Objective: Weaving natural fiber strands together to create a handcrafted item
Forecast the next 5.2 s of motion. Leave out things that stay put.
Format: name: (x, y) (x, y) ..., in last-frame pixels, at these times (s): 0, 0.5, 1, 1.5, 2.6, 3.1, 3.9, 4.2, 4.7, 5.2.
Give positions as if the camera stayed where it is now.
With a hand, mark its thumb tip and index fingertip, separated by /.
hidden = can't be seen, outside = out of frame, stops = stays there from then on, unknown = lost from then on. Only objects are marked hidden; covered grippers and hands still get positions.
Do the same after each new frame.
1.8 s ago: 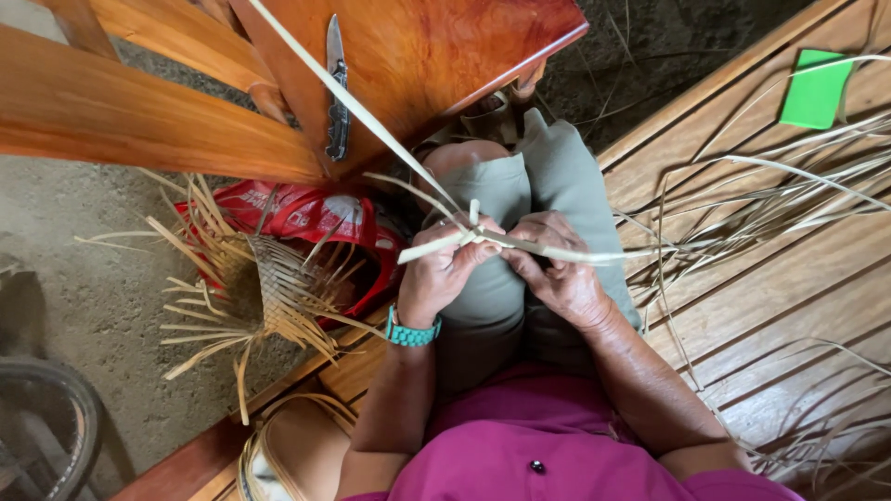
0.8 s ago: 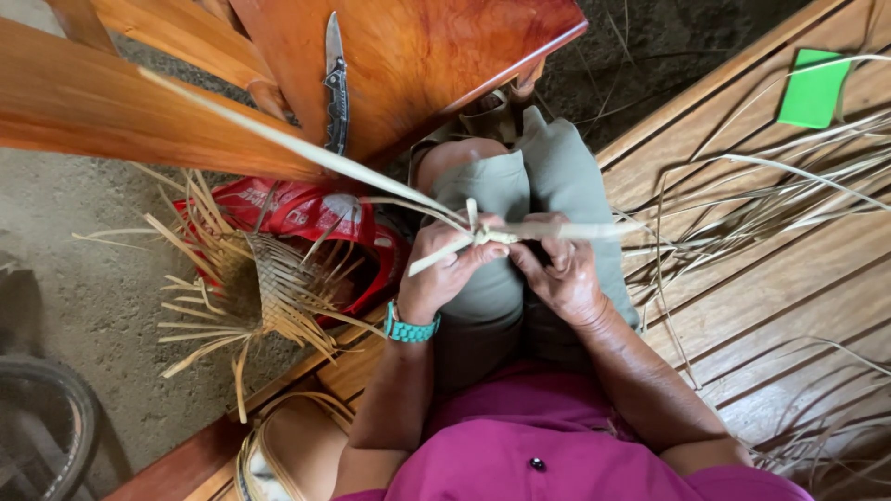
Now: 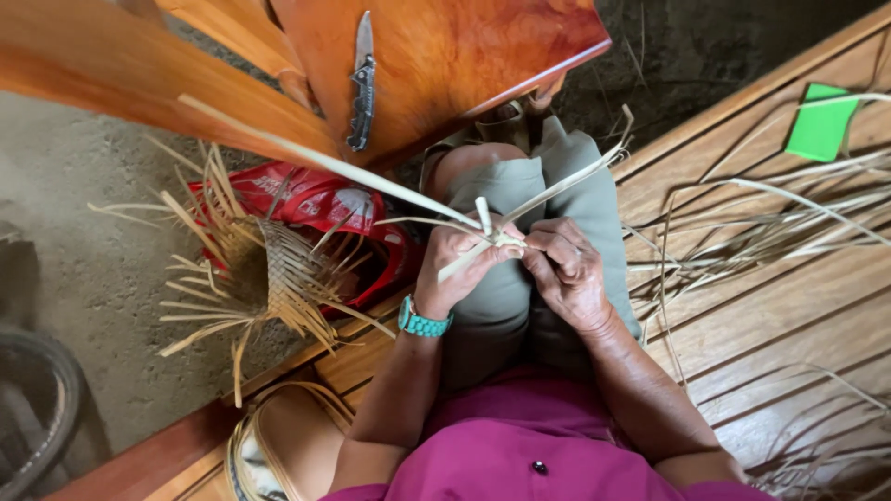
small braid of pale palm fiber strips: (496, 239) (501, 225) (503, 231) (493, 230) (495, 226) (488, 242) (486, 237) (493, 256) (501, 255) (501, 256)
left hand: (520, 250)/(520, 239) (502, 235)/(494, 225) (502, 236)/(496, 225) (495, 234)/(490, 226) (492, 238)/(486, 228) (483, 240)/(483, 240) (494, 246)/(486, 239) (492, 257)/(482, 256) (496, 258)/(489, 260) (494, 258)/(491, 261)
right hand: (519, 243)/(523, 243) (515, 245)/(527, 245) (508, 232)/(500, 225) (494, 232)/(492, 232) (489, 239)/(488, 234) (490, 244)/(483, 243) (486, 257)/(478, 249) (495, 313)/(479, 304) (523, 245)/(512, 246) (508, 245)/(501, 250)

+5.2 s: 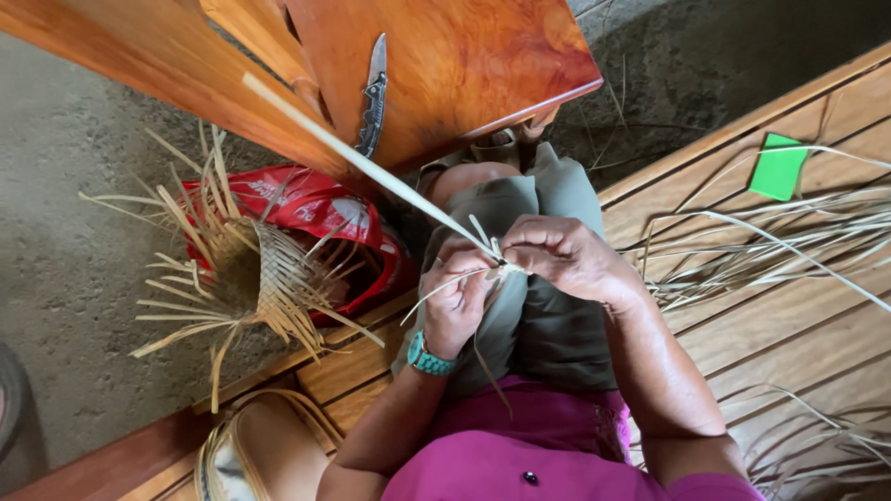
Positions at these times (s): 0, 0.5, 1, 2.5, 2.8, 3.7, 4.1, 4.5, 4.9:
small braid of pale palm fiber strips: (503, 264) (502, 266) (503, 268) (483, 254) (487, 257) (484, 260) (485, 268) (488, 260) (484, 254)
left hand: (496, 265)/(493, 269) (489, 267)/(489, 270) (498, 271)/(488, 271) (476, 261)/(474, 251) (476, 261)/(478, 251) (476, 260)/(478, 253) (483, 264)/(490, 257) (480, 259)/(483, 260) (475, 250)/(462, 238)
right hand: (509, 254)/(502, 259) (508, 263)/(504, 264) (506, 253)/(504, 256) (493, 270)/(488, 242) (490, 271)/(485, 234) (499, 284)/(484, 276) (492, 260)/(478, 255) (497, 262)/(510, 280) (488, 260)/(478, 264)

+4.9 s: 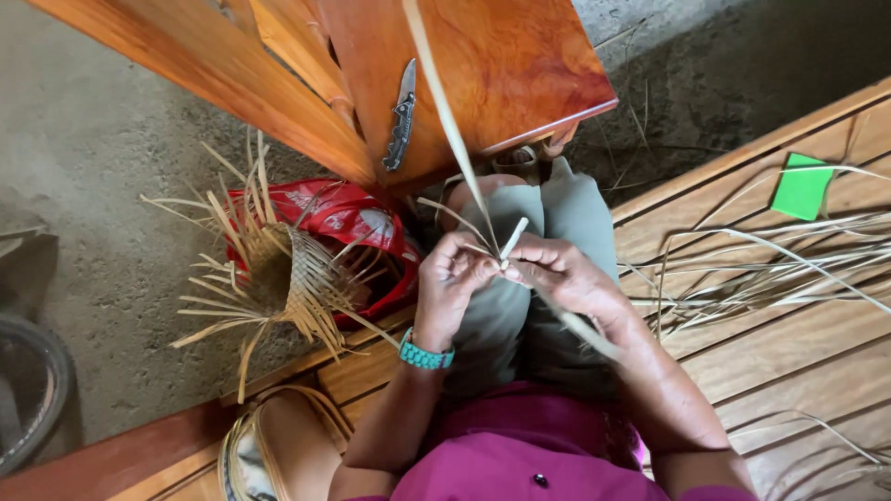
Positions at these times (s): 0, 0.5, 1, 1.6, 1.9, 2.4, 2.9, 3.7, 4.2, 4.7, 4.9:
left hand: (495, 260)/(483, 248) (497, 260)/(492, 244) (484, 267)/(481, 250) (491, 271)/(487, 264) (492, 269)/(491, 265) (486, 269)/(485, 264) (486, 279)/(483, 271) (485, 279)/(482, 271) (491, 279)/(487, 266) stops
right hand: (506, 268)/(497, 272) (492, 265)/(500, 257) (488, 273)/(496, 262) (496, 270)/(507, 261) (502, 260)/(495, 244) (488, 313)/(481, 304) (497, 269)/(500, 264) (493, 260)/(498, 267) (502, 261)/(500, 268) (505, 265)/(500, 265) (512, 257)/(503, 258)

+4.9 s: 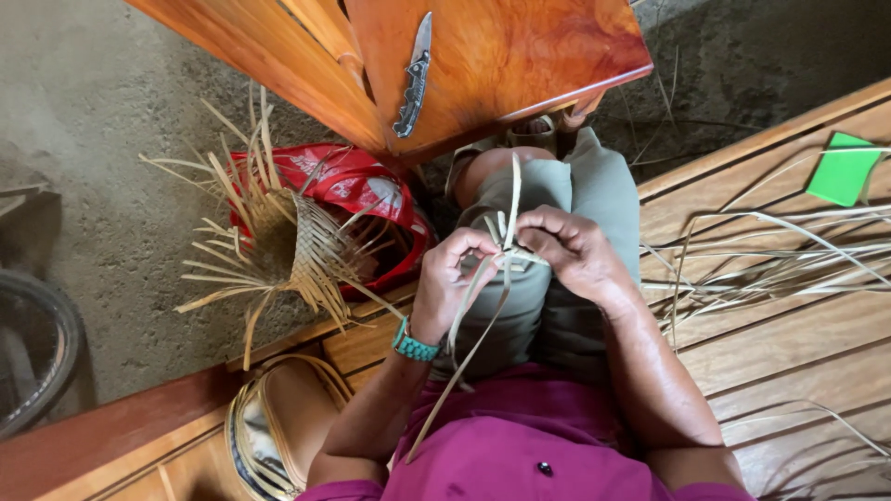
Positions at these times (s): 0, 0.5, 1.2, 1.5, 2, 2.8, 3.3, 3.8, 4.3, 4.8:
small braid of pale palm fiber strips: (507, 253) (504, 252) (503, 253) (499, 252) (485, 250) (475, 251) (486, 264) (483, 274) stops
left hand: (502, 260)/(494, 251) (502, 260)/(495, 255) (499, 263)/(492, 254) (501, 260)/(493, 251) (488, 239)/(491, 247) (480, 263)/(476, 260) (480, 265)/(483, 255) (484, 274)/(483, 265) (480, 283)/(488, 276) (466, 281)/(474, 270)
right hand: (523, 236)/(513, 236) (515, 254)/(498, 237) (505, 248)/(504, 237) (504, 254)/(504, 245) (502, 260)/(489, 247) (476, 264)/(473, 261) (498, 285)/(490, 280) (492, 262)/(470, 261) (492, 264)/(483, 264) (496, 261)/(486, 267)

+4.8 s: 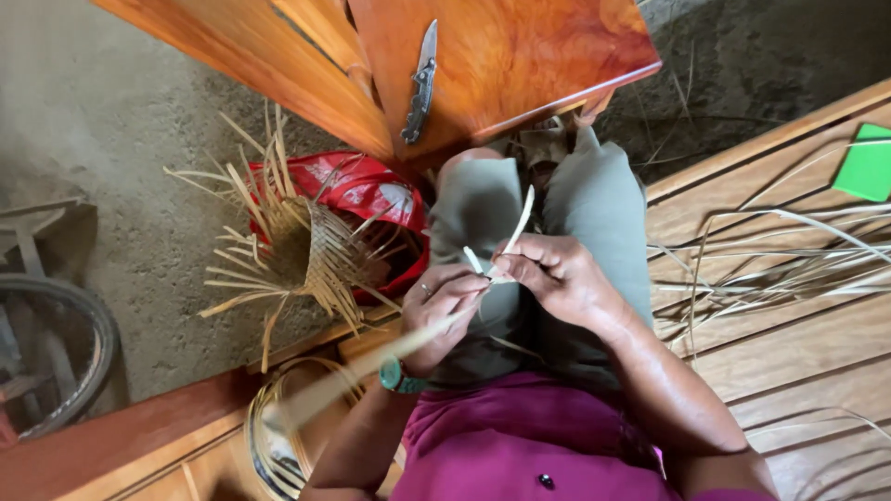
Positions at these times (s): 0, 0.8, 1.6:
small braid of pale palm fiber strips: (490, 277) (480, 297) (467, 283)
left hand: (476, 282)/(484, 271) (478, 289)/(481, 300) (477, 298)/(481, 296)
right hand: (504, 263)/(495, 269) (484, 308)/(478, 293) (479, 292)/(471, 294)

